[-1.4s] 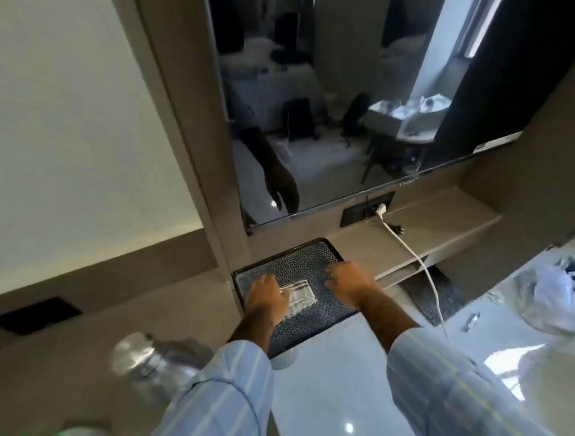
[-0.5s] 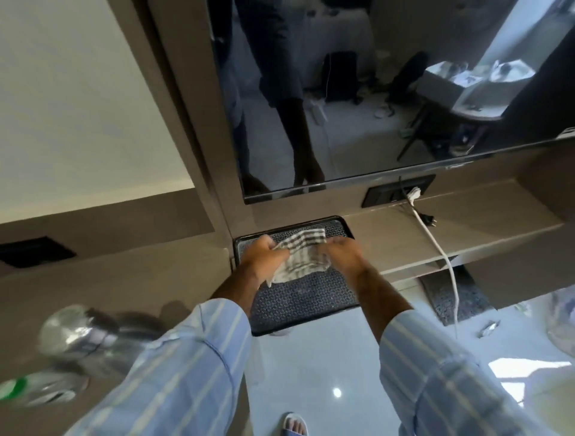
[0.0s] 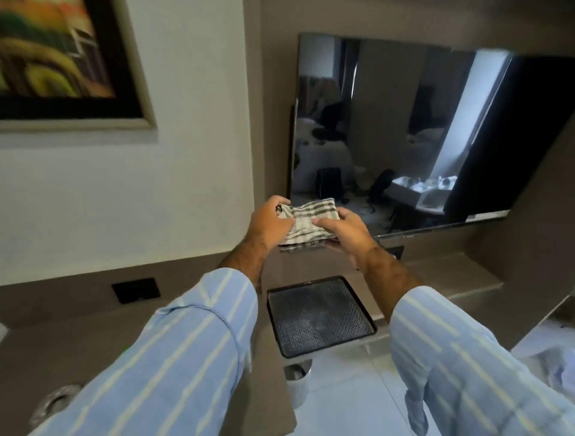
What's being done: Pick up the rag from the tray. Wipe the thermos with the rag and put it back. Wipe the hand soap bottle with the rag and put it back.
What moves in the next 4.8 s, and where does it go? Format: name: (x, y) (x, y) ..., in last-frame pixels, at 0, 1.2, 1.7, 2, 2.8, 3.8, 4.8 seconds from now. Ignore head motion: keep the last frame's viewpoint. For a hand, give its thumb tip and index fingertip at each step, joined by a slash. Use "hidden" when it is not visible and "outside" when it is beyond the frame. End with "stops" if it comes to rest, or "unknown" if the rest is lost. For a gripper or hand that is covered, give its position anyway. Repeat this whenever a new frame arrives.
checkered rag: (307, 223) (201, 321) (214, 310) (211, 328) (214, 351) (106, 340) (97, 335)
steel thermos: hidden (235, 324) (235, 319) (226, 328) (221, 332) (224, 324) (224, 324)
hand soap bottle with green pump: (154, 372) (154, 372) (154, 372) (154, 372) (154, 372) (154, 372) (136, 354)
left hand: (292, 223)/(291, 207) (199, 313)/(209, 318) (216, 311)/(224, 308) (212, 331)/(222, 331) (214, 345)/(223, 345) (104, 337)/(118, 341) (111, 326)/(109, 331)
right hand: (313, 222)/(317, 217) (232, 286)/(223, 277) (227, 289)/(213, 280) (223, 294)/(207, 285) (217, 295)/(205, 283) (158, 337)/(166, 323) (124, 359)/(132, 347)

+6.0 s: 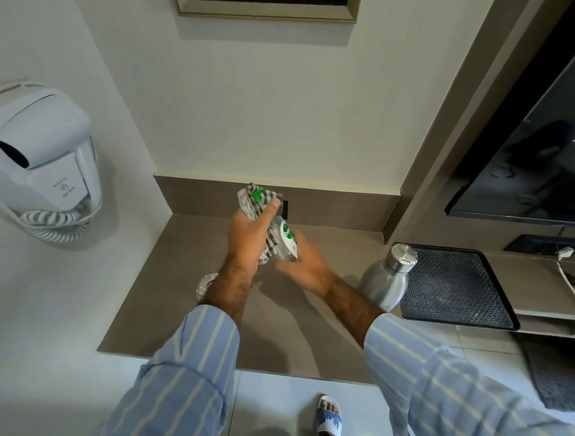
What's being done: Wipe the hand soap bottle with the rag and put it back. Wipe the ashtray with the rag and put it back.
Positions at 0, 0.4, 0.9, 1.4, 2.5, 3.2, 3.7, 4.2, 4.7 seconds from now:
checkered rag: (257, 216) (261, 211) (270, 215) (269, 273) (268, 331) (276, 309) (237, 318) (187, 273) (203, 275)
hand soap bottle with green pump: (279, 232) (283, 229) (286, 232) (308, 251) (301, 275) (293, 289) (276, 291) stops
left hand: (277, 204)/(271, 210) (291, 214)/(285, 215) (289, 204)/(291, 213) (269, 261)/(269, 270) (265, 320)/(275, 325) (274, 299)/(282, 297) (227, 309)/(230, 304) (187, 272)/(185, 277) (200, 265)/(204, 268)
right hand: (274, 267)/(280, 236) (275, 251)/(266, 236) (281, 264)/(266, 221) (301, 257)/(305, 254) (296, 287)/(301, 269) (296, 307)/(294, 289) (299, 324)/(295, 326) (234, 287)/(228, 292) (212, 267)/(207, 273)

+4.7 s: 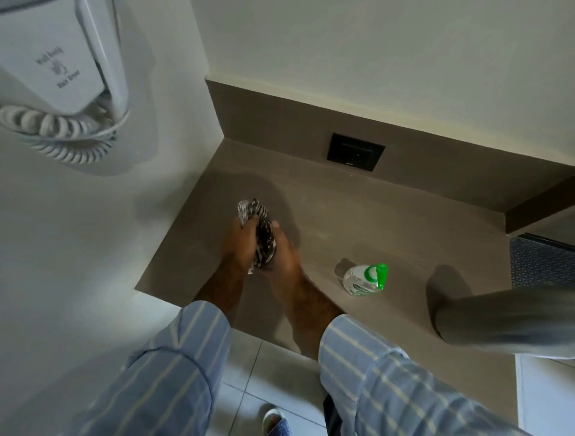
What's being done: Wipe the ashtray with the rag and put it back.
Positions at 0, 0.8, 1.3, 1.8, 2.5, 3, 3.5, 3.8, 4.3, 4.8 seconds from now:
checkered rag: (258, 229) (255, 223) (253, 218) (208, 231) (264, 299) (267, 216) (273, 298) (235, 313) (239, 253) (227, 240)
round metal ashtray: (268, 244) (268, 235) (265, 234) (304, 178) (346, 163) (354, 166) (320, 164) (269, 210) (265, 242) (255, 252)
left hand: (255, 217)/(259, 219) (258, 216)/(269, 215) (259, 224)/(267, 221) (216, 239)/(212, 242) (272, 323)/(283, 292) (267, 232)/(262, 224) (280, 329)/(291, 302) (217, 282)/(230, 289) (232, 228)/(242, 235) (214, 211)/(225, 216)
right hand: (272, 223)/(263, 228) (276, 205)/(245, 211) (273, 208)/(238, 219) (321, 145)/(299, 169) (372, 132)/(336, 155) (372, 136)/(344, 154) (338, 143)/(317, 158) (284, 209)/(275, 213) (272, 242)/(278, 246) (259, 211)/(258, 240)

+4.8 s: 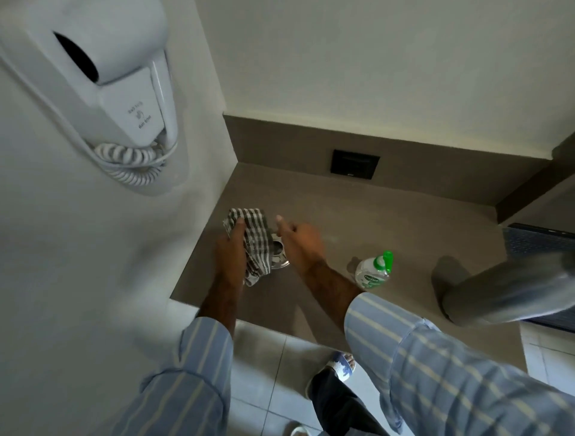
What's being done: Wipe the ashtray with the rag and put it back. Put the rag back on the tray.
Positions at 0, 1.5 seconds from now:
checkered rag: (252, 243) outside
left hand: (241, 218)/(249, 223) outside
right hand: (278, 215)/(279, 241) outside

